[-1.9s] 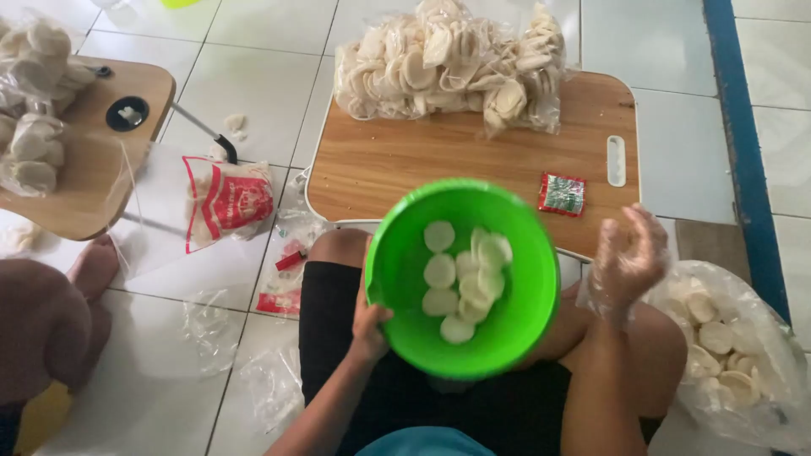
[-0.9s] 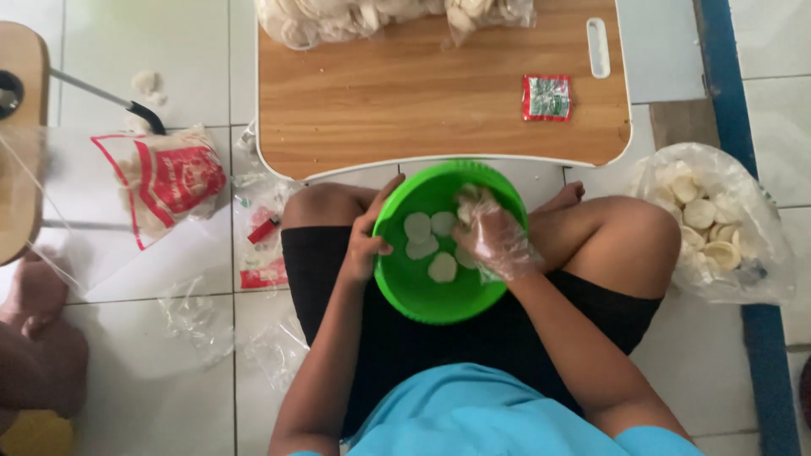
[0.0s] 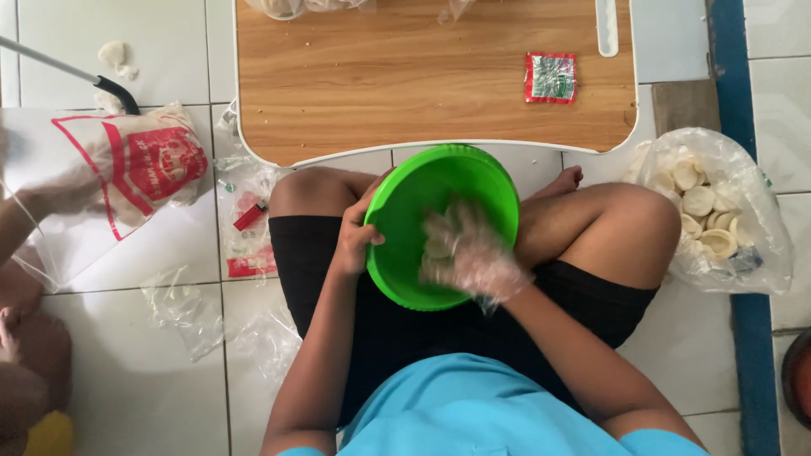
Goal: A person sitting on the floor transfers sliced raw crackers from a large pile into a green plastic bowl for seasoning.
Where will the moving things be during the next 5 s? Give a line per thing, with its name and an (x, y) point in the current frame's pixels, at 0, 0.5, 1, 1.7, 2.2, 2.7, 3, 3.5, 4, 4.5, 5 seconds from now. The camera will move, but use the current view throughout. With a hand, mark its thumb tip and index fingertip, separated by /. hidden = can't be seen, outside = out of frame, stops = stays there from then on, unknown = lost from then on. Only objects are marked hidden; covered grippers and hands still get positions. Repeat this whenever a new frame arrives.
handful of sliced raw crackers: (438, 251) (438, 234) (426, 244) (426, 240) (435, 237) (443, 249) (428, 249) (428, 238) (453, 253) (434, 235) (431, 245)
left hand: (381, 244)/(399, 182) (383, 242)/(395, 181) (377, 238)/(392, 193) (379, 232)/(391, 200) (377, 232)/(390, 204) (378, 236)/(391, 203) (379, 238)/(391, 207) (377, 229)/(389, 198) (380, 227)/(392, 196) (374, 227)/(384, 200) (363, 225)/(372, 201)
right hand: (412, 270)/(427, 215) (438, 224)/(445, 211) (416, 279)/(411, 222) (419, 261)/(413, 202) (447, 214)/(437, 186) (460, 227)/(429, 195) (431, 272)/(425, 226) (432, 255)/(431, 215) (453, 232)/(444, 217) (430, 279)/(418, 232) (436, 235)/(439, 216)

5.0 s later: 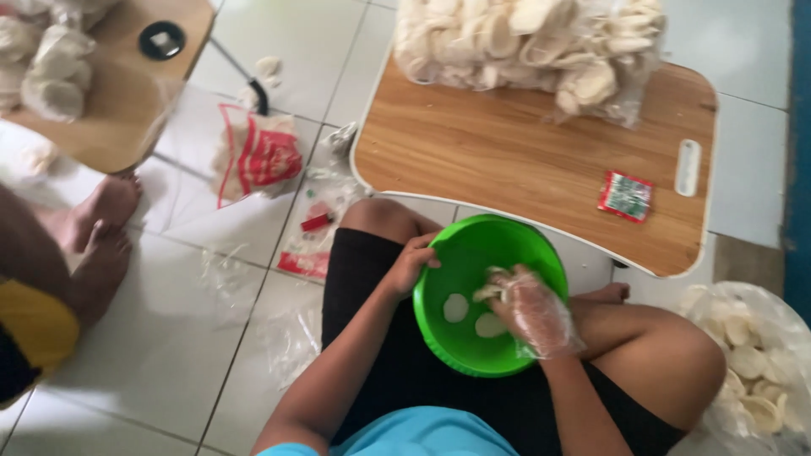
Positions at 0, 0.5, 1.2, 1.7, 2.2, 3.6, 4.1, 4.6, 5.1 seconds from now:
handful of sliced raw crackers: (484, 308) (466, 310) (463, 315) (473, 324) (467, 296) (480, 310) (475, 305) stops
right hand: (491, 300)/(500, 285) (467, 309)/(480, 266) (466, 292)/(473, 258) (488, 295)/(493, 278) (472, 301)/(473, 274) (494, 319)/(475, 276) (479, 292)/(477, 271) (460, 286)/(478, 248) (468, 306)/(471, 283)

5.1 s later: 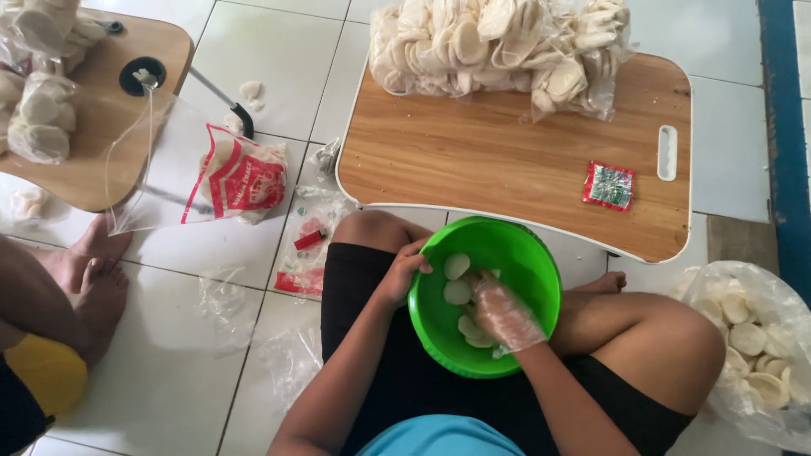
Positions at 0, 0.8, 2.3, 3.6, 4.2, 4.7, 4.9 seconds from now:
handful of sliced raw crackers: (468, 301) (479, 309) (477, 304) (474, 298) (478, 301) (483, 312) (482, 304)
left hand: (428, 272)/(442, 254) (430, 267)/(449, 241) (427, 251)/(447, 239) (432, 252)/(451, 239) (436, 266)/(447, 251) stops
right hand: (465, 306)/(467, 282) (468, 305)/(466, 280) (461, 274)/(469, 272) (489, 314)/(475, 276) (486, 289)/(482, 268) (493, 282)/(503, 262) (472, 323)/(487, 271)

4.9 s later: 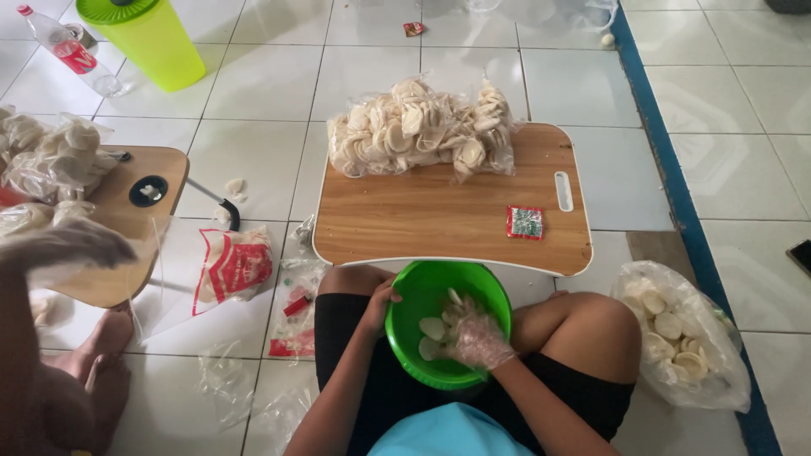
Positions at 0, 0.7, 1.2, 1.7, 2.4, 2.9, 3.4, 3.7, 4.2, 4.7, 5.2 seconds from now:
handful of sliced raw crackers: (442, 329) (429, 322) (434, 317) (447, 331) (426, 312) (448, 336) (437, 329) (421, 322) (440, 335) (419, 332) (436, 328)
right hand: (436, 346)/(442, 301) (410, 348)/(418, 299) (418, 315)/(431, 288) (450, 322)/(446, 297) (410, 327)/(420, 293) (457, 319)/(441, 299) (438, 328)/(441, 295) (402, 351)/(412, 294) (445, 348)/(431, 307) (418, 345)/(424, 302) (442, 316)/(438, 299)

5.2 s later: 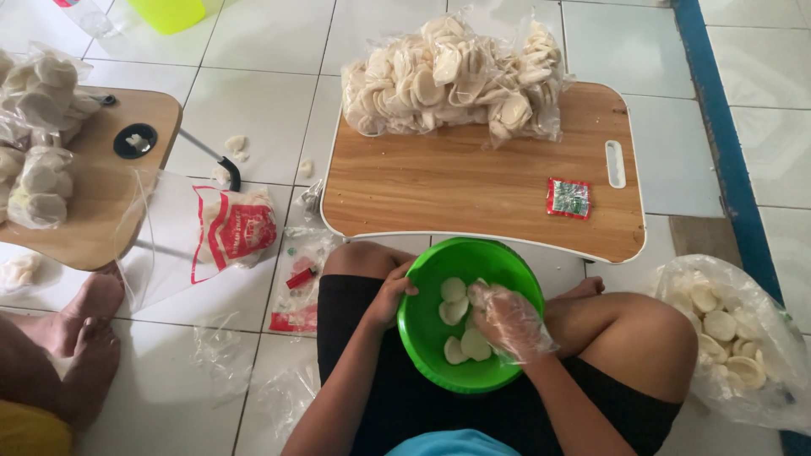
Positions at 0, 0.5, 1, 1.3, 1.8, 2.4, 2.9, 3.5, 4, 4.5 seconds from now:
handful of sliced raw crackers: (465, 320) (460, 304) (456, 311) (457, 326) (453, 323) (447, 319) (467, 338) (438, 326) (448, 310) (471, 323)
right hand: (473, 308)/(468, 289) (448, 330)/(458, 301) (439, 342)/(441, 295) (461, 321)/(473, 298) (462, 345)/(463, 310) (443, 336)/(441, 299) (493, 332)/(479, 290) (440, 331)/(451, 309) (445, 327)/(441, 299) (469, 350)/(462, 309)

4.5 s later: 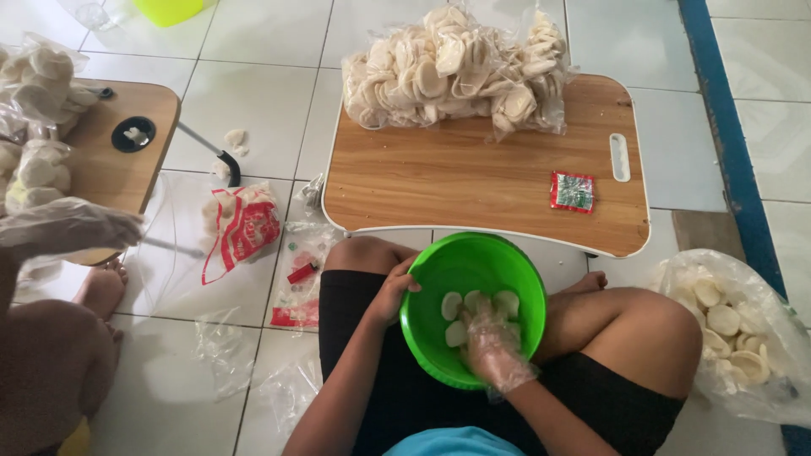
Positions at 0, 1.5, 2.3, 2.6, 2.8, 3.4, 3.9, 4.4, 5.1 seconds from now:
handful of sliced raw crackers: (471, 315) (461, 316) (454, 320) (444, 308) (462, 315) (464, 322) (461, 326) (447, 315) (452, 317)
right hand: (469, 342)/(462, 301) (450, 301)/(461, 274) (460, 325)/(465, 290) (437, 314)/(429, 279) (446, 310)/(451, 289) (458, 308)/(471, 291) (480, 317)/(474, 299) (442, 348)/(435, 292) (463, 334)/(463, 300)

